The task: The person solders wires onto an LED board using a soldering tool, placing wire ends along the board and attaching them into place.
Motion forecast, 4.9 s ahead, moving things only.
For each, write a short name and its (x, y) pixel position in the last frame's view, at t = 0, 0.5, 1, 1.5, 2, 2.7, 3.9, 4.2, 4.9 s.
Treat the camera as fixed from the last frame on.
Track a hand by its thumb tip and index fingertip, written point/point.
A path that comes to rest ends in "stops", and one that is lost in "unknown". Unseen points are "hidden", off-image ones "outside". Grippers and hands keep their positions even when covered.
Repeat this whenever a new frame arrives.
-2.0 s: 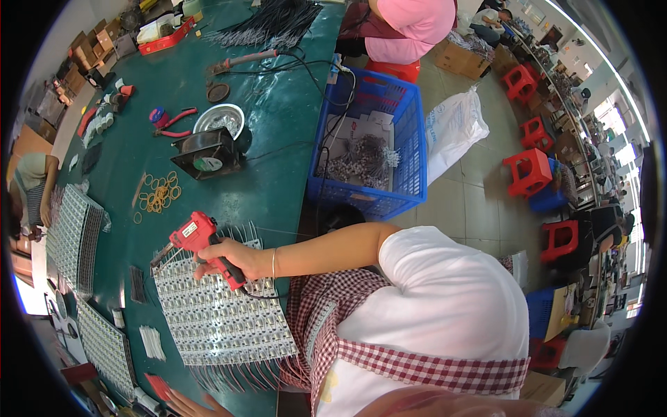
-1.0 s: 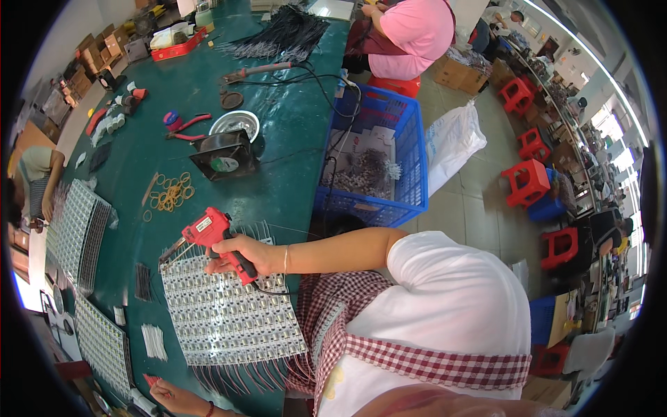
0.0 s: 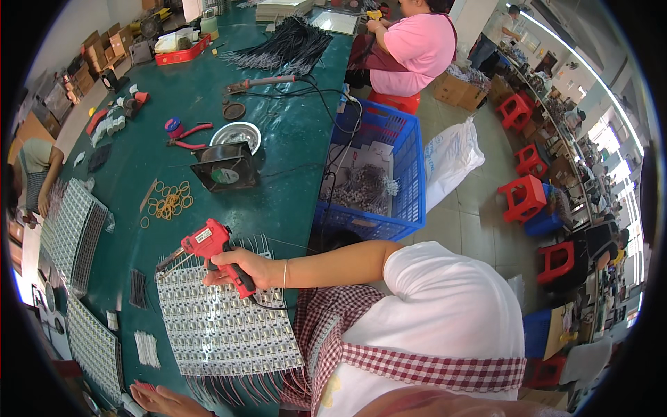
red soldering gun: (208, 241) (208, 242) (210, 239) (217, 232) stops
small bunch of black wires: hidden hidden hidden hidden hidden hidden (136, 285) (133, 295) (147, 301)
left hand: (155, 388)/(130, 384) (162, 392)/(148, 388) outside outside outside (193, 395)/(178, 392) (145, 296)/(141, 290) (136, 299)/(137, 293) (144, 299)/(141, 290)

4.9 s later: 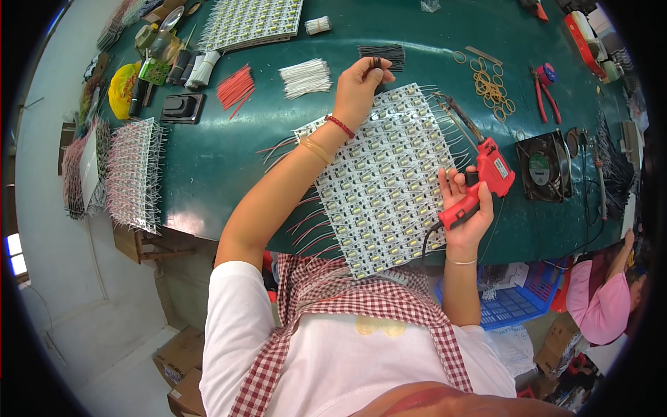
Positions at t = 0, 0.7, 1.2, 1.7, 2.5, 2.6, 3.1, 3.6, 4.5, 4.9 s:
red soldering gun: (494, 169) (492, 167) (515, 174) (380, 156) (394, 150) (399, 143) (418, 134) (397, 153) (404, 160) (397, 160)
small bunch of black wires: (377, 73) (371, 75) (314, 110) (347, 195) (343, 195) (347, 195) (295, 148) (314, 125) stops
left hand: (379, 69)/(387, 63) (374, 72)/(383, 68) (319, 108)/(325, 103) (350, 199)/(352, 197) (342, 201)/(348, 193) (343, 202)/(350, 195) (293, 154)/(294, 147) (300, 136)/(312, 124) stops
right hand: (485, 185)/(473, 170) (484, 182)/(471, 167) (490, 196)/(483, 165) (350, 195)/(362, 178) (359, 188)/(370, 167) (363, 181)/(373, 158) (393, 162)/(390, 144) (376, 176)/(381, 182) (381, 183)/(384, 176) (378, 184)/(381, 178)

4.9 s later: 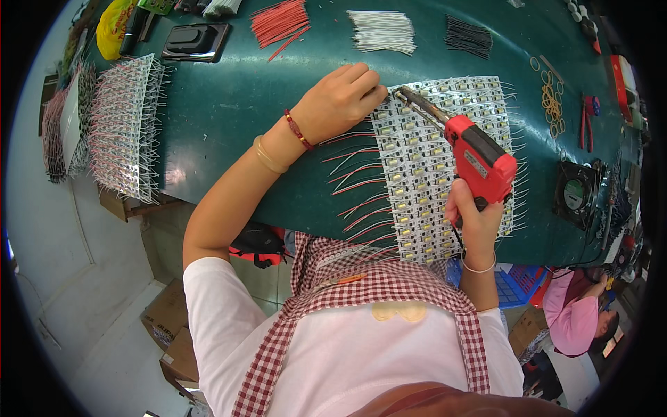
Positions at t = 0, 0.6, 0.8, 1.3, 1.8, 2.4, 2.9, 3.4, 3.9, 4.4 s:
red soldering gun: (479, 160) (496, 166) (493, 166) (487, 176) (491, 185) (486, 198) (485, 201) (484, 200) (516, 235) (483, 215)
left hand: (370, 99)/(383, 91) (371, 99)/(382, 90) (371, 99)/(382, 90) (375, 118)/(389, 108) (379, 118)/(387, 108) (380, 132)/(393, 122) (382, 133)/(391, 124) (382, 133)/(392, 124) (380, 133)/(392, 122) (384, 146)/(399, 134)
right hand: (456, 181)/(455, 172) (472, 184)/(468, 165) (471, 184)/(461, 195) (464, 195)/(461, 189) (461, 204)/(460, 200) (462, 216)/(459, 207) (460, 218)/(457, 207) (457, 219)/(458, 199) (491, 253)/(487, 220) (461, 232)/(452, 231)

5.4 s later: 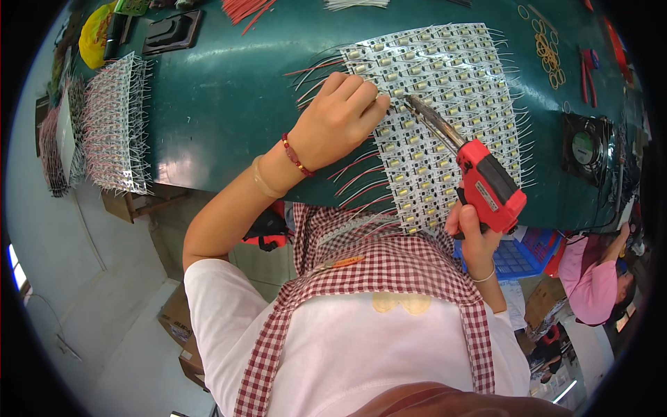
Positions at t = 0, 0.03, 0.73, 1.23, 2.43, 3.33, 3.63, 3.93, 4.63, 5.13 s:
red soldering gun: (489, 188) (488, 188) (484, 194) (484, 196) (482, 192) (567, 213) (611, 258) (602, 241) (496, 180) (486, 178)
left hand: (371, 112)/(388, 99) (371, 113)/(388, 100) (373, 117)/(385, 105) (373, 115)/(385, 106) (372, 113)/(385, 104) (374, 112)/(388, 102) (357, 115)/(373, 102) (350, 113)/(371, 103) (359, 111)/(377, 104) (369, 112)/(384, 104)
right hand: (465, 205)/(463, 180) (464, 206)/(462, 181) (460, 209)/(450, 213) (458, 213)/(450, 205) (456, 210)/(454, 188) (555, 232)/(542, 191) (603, 264)/(606, 226) (597, 235)/(597, 223) (479, 199)/(474, 175) (460, 198)/(458, 181)

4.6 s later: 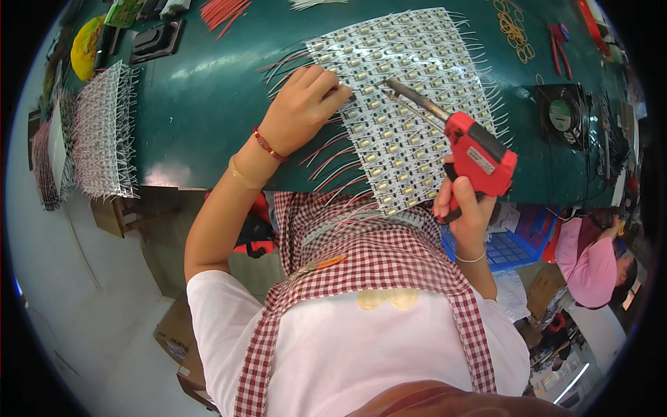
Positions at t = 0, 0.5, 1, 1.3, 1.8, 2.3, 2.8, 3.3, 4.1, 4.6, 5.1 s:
red soldering gun: (478, 155) (468, 155) (479, 164) (468, 164) (468, 169) (465, 169) (464, 168) (481, 174) (604, 245) (598, 202) (489, 176)
left hand: (331, 100)/(349, 90) (341, 98)/(355, 90) (344, 100)/(357, 91) (344, 100)/(357, 90) (346, 102)/(358, 90) (346, 102)/(358, 91) (346, 102)/(358, 90) (346, 103)/(356, 92) (320, 97)/(338, 86) (313, 105)/(324, 97) (340, 116)/(348, 111)
right hand: (463, 176)/(455, 154) (443, 178)/(439, 163) (451, 184)/(448, 160) (443, 184)/(441, 161) (441, 188)/(440, 166) (440, 188)/(439, 165) (436, 189)/(433, 176) (453, 192)/(454, 165) (599, 225)/(602, 212) (588, 196)/(586, 185) (472, 196)/(464, 169)

